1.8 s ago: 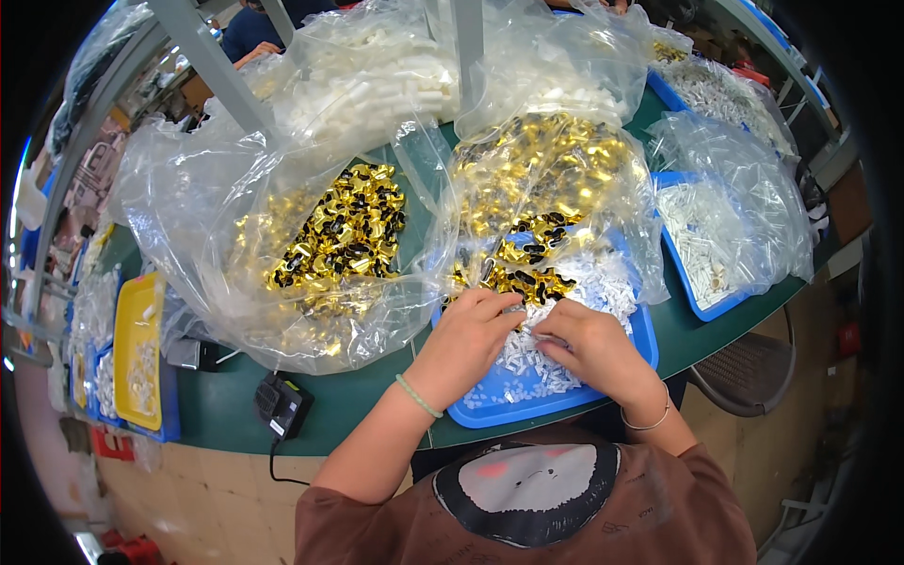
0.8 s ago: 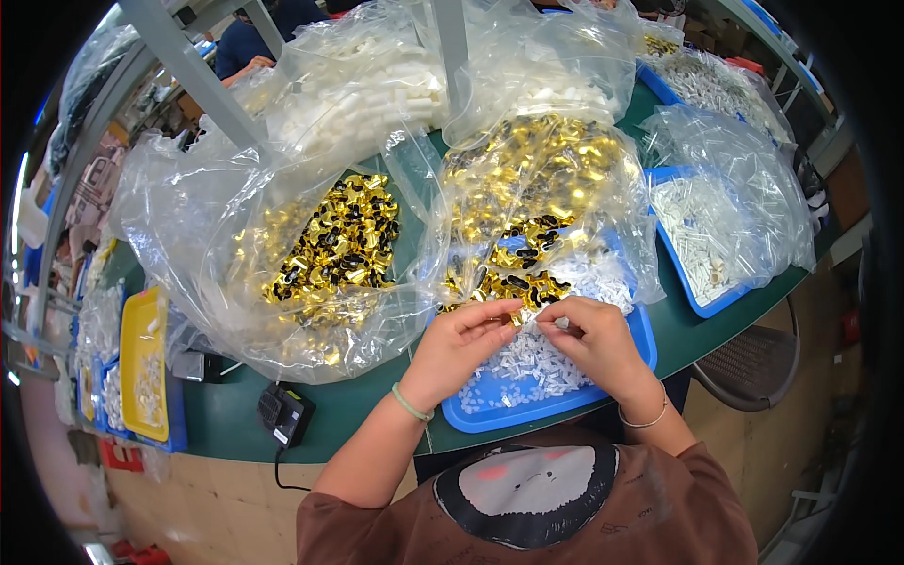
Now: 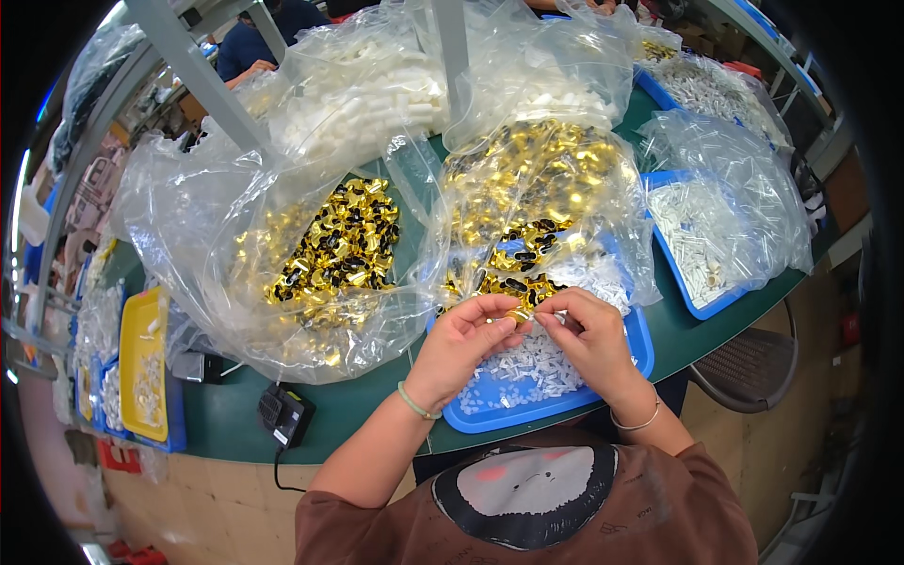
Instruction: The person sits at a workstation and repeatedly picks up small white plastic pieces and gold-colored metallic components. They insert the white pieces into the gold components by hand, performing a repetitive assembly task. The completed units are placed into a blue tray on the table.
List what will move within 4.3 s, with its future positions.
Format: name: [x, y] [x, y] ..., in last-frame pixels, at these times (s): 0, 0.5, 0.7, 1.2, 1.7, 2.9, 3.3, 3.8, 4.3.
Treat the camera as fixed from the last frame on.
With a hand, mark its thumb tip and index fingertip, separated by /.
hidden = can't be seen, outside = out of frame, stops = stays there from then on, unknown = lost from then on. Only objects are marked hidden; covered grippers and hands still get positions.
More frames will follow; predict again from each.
gold and black metallic component: [516, 316] [512, 321] [512, 321] [513, 321] [512, 322] [514, 333] [517, 334] [521, 334] [523, 341]
left hand: [507, 323]/[514, 302] [498, 314]/[515, 300] [497, 312]/[515, 301] [499, 313]/[517, 303] [500, 313]/[518, 302] [511, 339]/[525, 320] [512, 339]/[527, 318] [515, 336]/[530, 312] [513, 347]/[529, 315]
right hand: [544, 319]/[545, 312] [532, 323]/[535, 316] [528, 328]/[533, 322] [526, 330]/[533, 323] [523, 331]/[531, 319] [525, 344]/[518, 320] [529, 346]/[522, 321] [532, 346]/[525, 322] [530, 351]/[524, 333]

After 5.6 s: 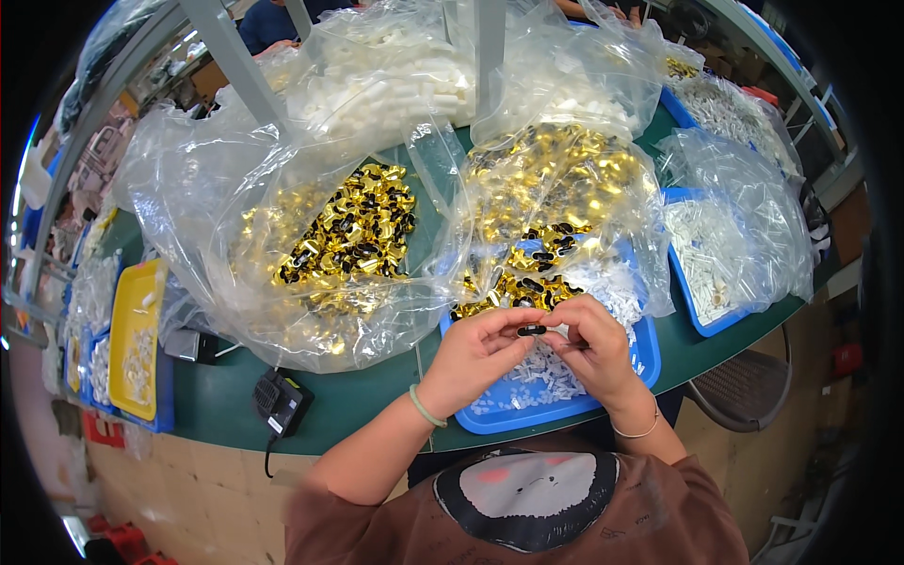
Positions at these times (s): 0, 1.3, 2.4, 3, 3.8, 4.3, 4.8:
gold and black metallic component: [531, 331] [508, 304] [529, 320] [527, 319] hidden hidden hidden
gold and black metallic component: hidden hidden hidden hidden [481, 349] [481, 354] [504, 341]
left hand: [530, 348]/[538, 316] [498, 302]/[510, 284] [520, 323]/[527, 303] [522, 332]/[520, 308] [381, 259]/[403, 225] [475, 367]/[489, 346] [509, 354]/[512, 334]
right hand: [547, 338]/[550, 321] [542, 363]/[540, 354] [553, 328]/[552, 315] [547, 334]/[558, 329] [554, 340]/[548, 327] [533, 403]/[528, 392] [537, 391]/[540, 378]

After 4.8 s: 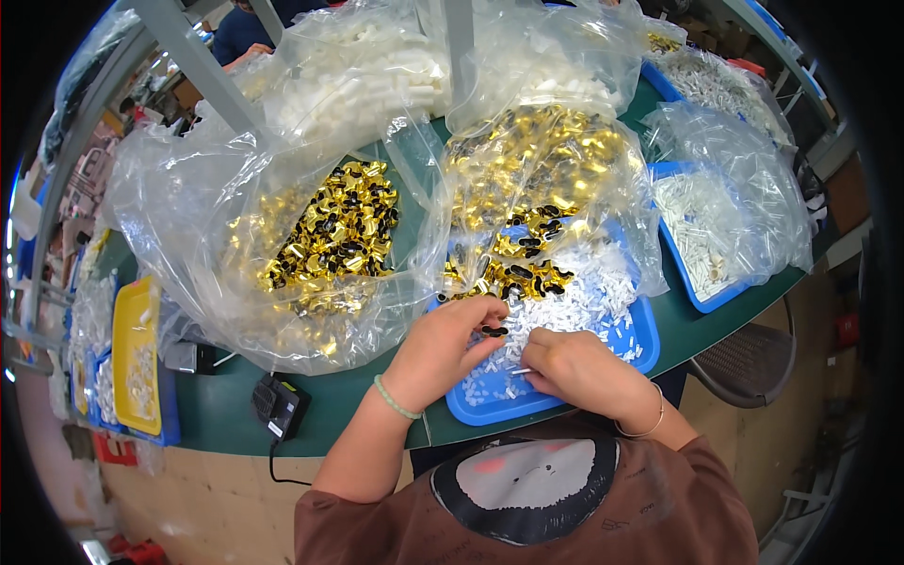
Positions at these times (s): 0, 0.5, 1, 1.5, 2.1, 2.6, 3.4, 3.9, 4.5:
gold and black metallic component: [493, 331] [515, 307] [517, 308] [518, 311] [518, 311] [519, 312] [513, 308] [498, 310] [499, 294]
metal tweezers: [523, 370] [573, 297] [579, 305] [571, 309] [568, 307] [562, 320] [559, 324] [545, 330] [534, 337]
left hand: [499, 343]/[501, 322] [508, 310]/[515, 292] [508, 313]/[511, 293] [513, 313]/[520, 293] [512, 313]/[519, 294] [511, 315]/[516, 294] [505, 310]/[511, 291] [479, 290]/[484, 262] [501, 308]/[504, 282]
right hand: [532, 378]/[534, 365] [539, 312]/[542, 304] [541, 312]/[540, 299] [543, 311]/[536, 296] [540, 313]/[539, 302] [543, 309]/[539, 301] [535, 319]/[526, 297] [539, 336]/[530, 317] [536, 345]/[538, 335]

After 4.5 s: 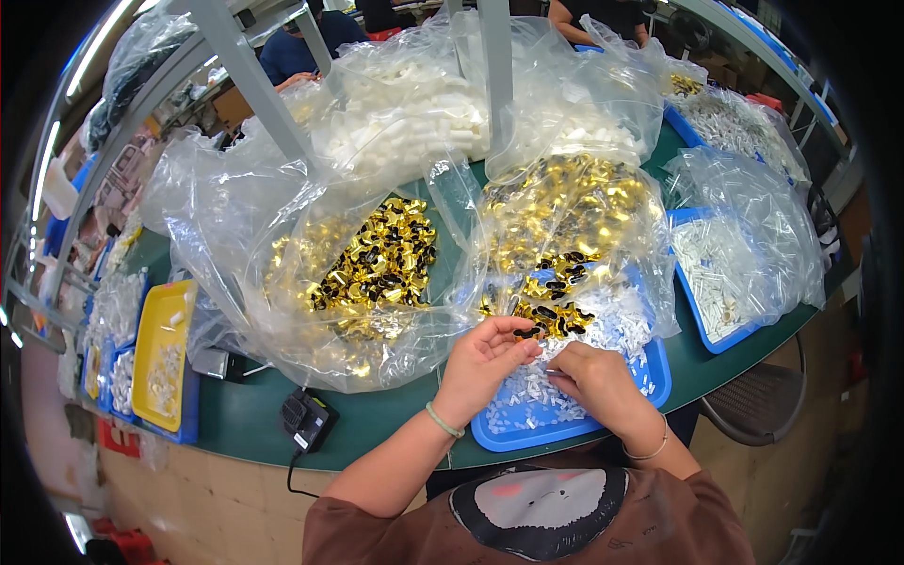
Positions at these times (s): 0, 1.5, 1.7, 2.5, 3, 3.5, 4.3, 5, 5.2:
gold and black metallic component: [525, 332] [544, 345] [543, 345] [541, 345] [545, 342] [539, 356] [540, 357] [542, 351] [542, 349]
left hand: [526, 345]/[530, 321] [533, 349]/[544, 332] [533, 349]/[545, 330] [534, 349]/[542, 325] [531, 348]/[542, 333] [532, 355]/[538, 345] [531, 354]/[543, 345] [531, 356]/[547, 341] [530, 349]/[546, 330]
right hand: [556, 381]/[559, 371] [558, 349]/[565, 339] [558, 348]/[563, 341] [549, 346]/[563, 343] [556, 352]/[557, 333] [544, 369]/[544, 344] [544, 367]/[547, 340] [542, 369]/[540, 354] [553, 359]/[554, 344]

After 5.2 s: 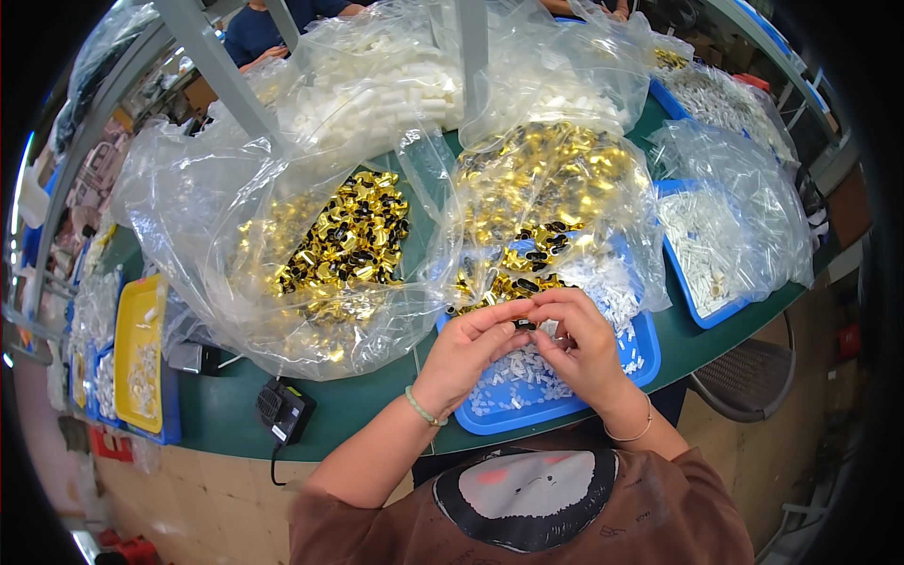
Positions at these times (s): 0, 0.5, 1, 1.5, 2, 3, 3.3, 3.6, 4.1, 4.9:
gold and black metallic component: [524, 325] [532, 324] [527, 324] [521, 320] [504, 307] [508, 309] [508, 310] hidden hidden hidden
metal tweezers: hidden hidden hidden [601, 325] [565, 331] [564, 331] [562, 336] [641, 321] [542, 366] [555, 341]
left hand: [512, 326]/[527, 305] [522, 335]/[533, 302] [519, 332]/[530, 301] [511, 319]/[525, 301] [508, 316]/[512, 289] [510, 319]/[513, 294] [510, 317]/[514, 292] [356, 255]/[389, 225] [503, 343]/[513, 319] [518, 337]/[526, 309]
right hand: [536, 336]/[537, 319] [532, 334]/[537, 319] [532, 330]/[536, 317] [623, 285]/[604, 317] [559, 339]/[561, 327] [557, 339]/[560, 330] [559, 342]/[563, 332] [606, 311]/[603, 305] [536, 377]/[539, 361] [552, 345]/[549, 336]

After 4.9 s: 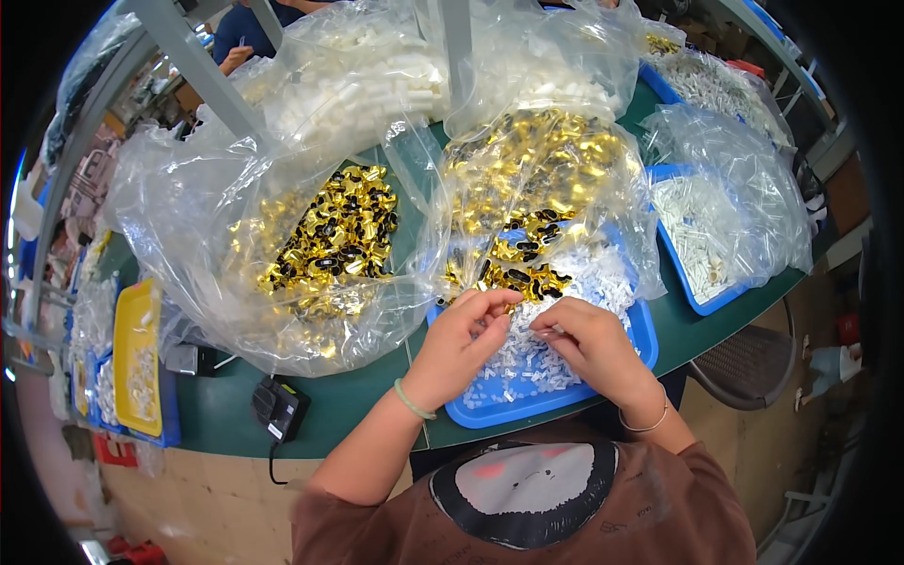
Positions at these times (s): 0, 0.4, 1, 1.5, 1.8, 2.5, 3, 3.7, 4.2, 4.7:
gold and black metallic component: [506, 309] [498, 298] [510, 308] [510, 309] [508, 315] [508, 315] [509, 313] [518, 317] [511, 324] [517, 330]
metal tweezers: [548, 332] [562, 309] [570, 311] hidden hidden hidden hidden [534, 324] [538, 324] [544, 328]
small white plastic piece: [531, 332] [535, 310] [533, 304] [512, 318] [512, 319] [515, 318] [513, 318] hidden hidden hidden
left hand: [509, 329]/[517, 299] [492, 301]/[502, 279] [501, 309]/[517, 291] [500, 306]/[517, 291] [499, 306]/[519, 294] [497, 305]/[517, 297] [498, 306]/[518, 298] [509, 321]/[523, 305] [511, 329]/[524, 312] [511, 332]/[528, 316]
right hand: [544, 336]/[542, 327] [545, 315]/[547, 308] [544, 309]/[547, 303] [528, 324]/[532, 314] [522, 328]/[529, 314] [522, 323]/[530, 312] [519, 328]/[528, 314] [532, 327]/[525, 306] [527, 337]/[524, 316] [529, 340]/[525, 322]

